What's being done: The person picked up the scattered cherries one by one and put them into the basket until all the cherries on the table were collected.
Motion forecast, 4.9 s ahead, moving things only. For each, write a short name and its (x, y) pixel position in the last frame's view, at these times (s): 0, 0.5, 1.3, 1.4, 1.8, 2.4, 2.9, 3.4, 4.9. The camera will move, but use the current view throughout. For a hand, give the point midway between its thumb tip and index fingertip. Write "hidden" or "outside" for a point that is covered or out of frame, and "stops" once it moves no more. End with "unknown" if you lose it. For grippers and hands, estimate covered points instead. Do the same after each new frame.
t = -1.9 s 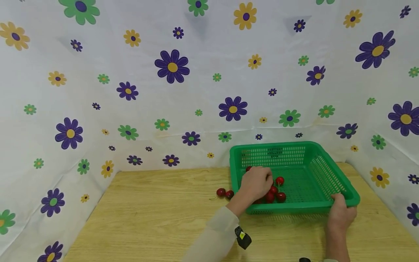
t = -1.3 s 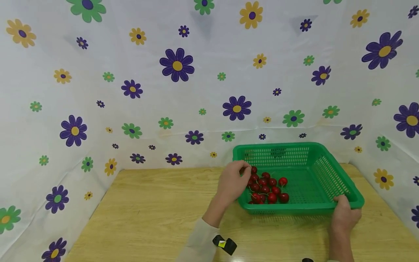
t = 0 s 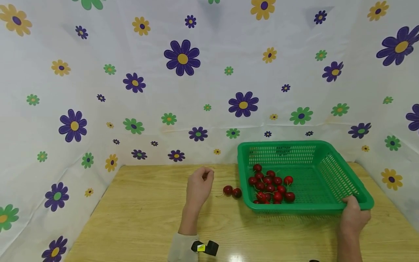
dark red cherry: (228, 191) (228, 191) (228, 191) (227, 190) (224, 187) (223, 186) (222, 186) (224, 189) (255, 186)
left hand: (207, 170) (209, 181) (211, 193) (210, 193) (211, 193) (210, 193) (210, 191) (209, 184) (237, 180)

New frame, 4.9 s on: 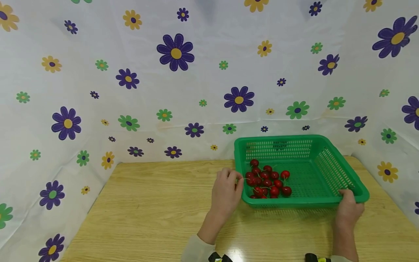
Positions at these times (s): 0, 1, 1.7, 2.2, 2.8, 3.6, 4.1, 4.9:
dark red cherry: (233, 188) (233, 188) (233, 188) (233, 188) (234, 187) (226, 160) (254, 151) hidden
left hand: (234, 176) (229, 175) (215, 173) (220, 175) (218, 183) (211, 161) (235, 151) (258, 173)

